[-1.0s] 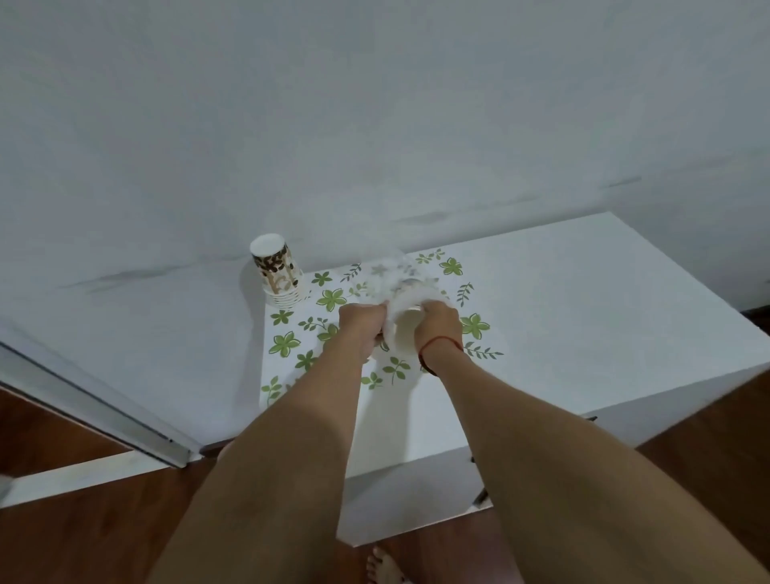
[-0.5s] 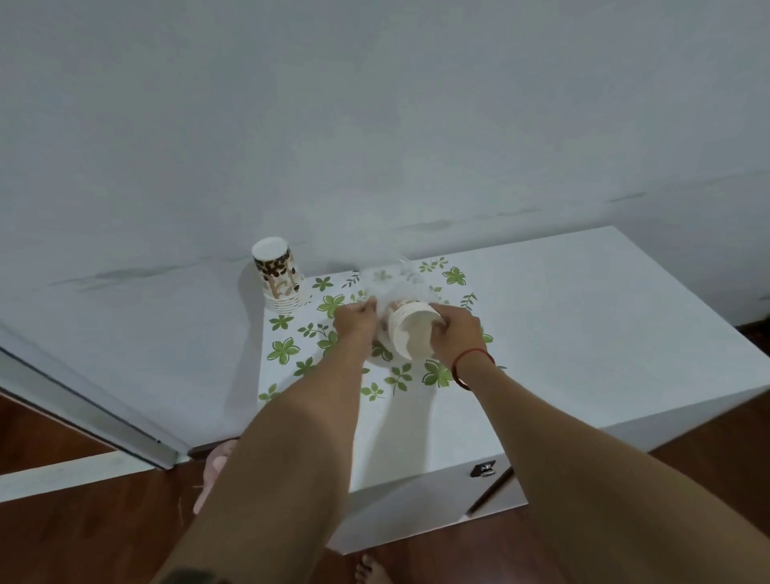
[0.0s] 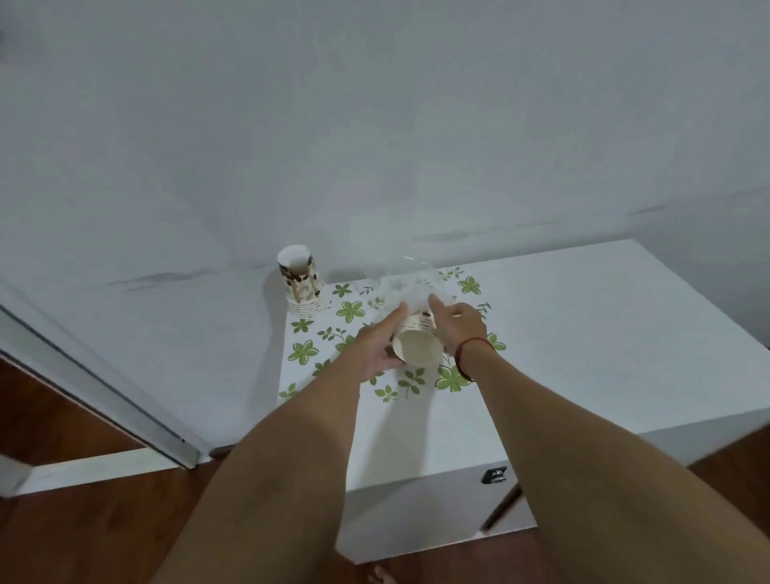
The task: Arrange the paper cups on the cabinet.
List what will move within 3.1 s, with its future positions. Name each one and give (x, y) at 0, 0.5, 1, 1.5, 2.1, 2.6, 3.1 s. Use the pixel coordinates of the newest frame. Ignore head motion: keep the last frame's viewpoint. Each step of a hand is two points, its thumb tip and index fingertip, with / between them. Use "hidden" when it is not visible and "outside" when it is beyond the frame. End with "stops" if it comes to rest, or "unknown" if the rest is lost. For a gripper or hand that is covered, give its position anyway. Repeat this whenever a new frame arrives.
stack of patterned paper cups: (416, 337) (403, 343) (293, 243) (302, 265) stops
clear plastic wrapper: (411, 287) (385, 288) (385, 288) (385, 288) (383, 330) (264, 380) (180, 392)
left hand: (409, 304)/(413, 328) (393, 334)/(396, 342) (272, 205)/(291, 228) (288, 245)/(290, 256) (326, 303)/(346, 341) (210, 353)/(224, 368) (173, 371)/(187, 380)
right hand: (433, 298)/(437, 316) (405, 348)/(415, 325) (293, 266)/(309, 222) (295, 287)/(312, 255) (379, 295)/(393, 310) (308, 324)/(357, 297) (199, 379)/(197, 385)

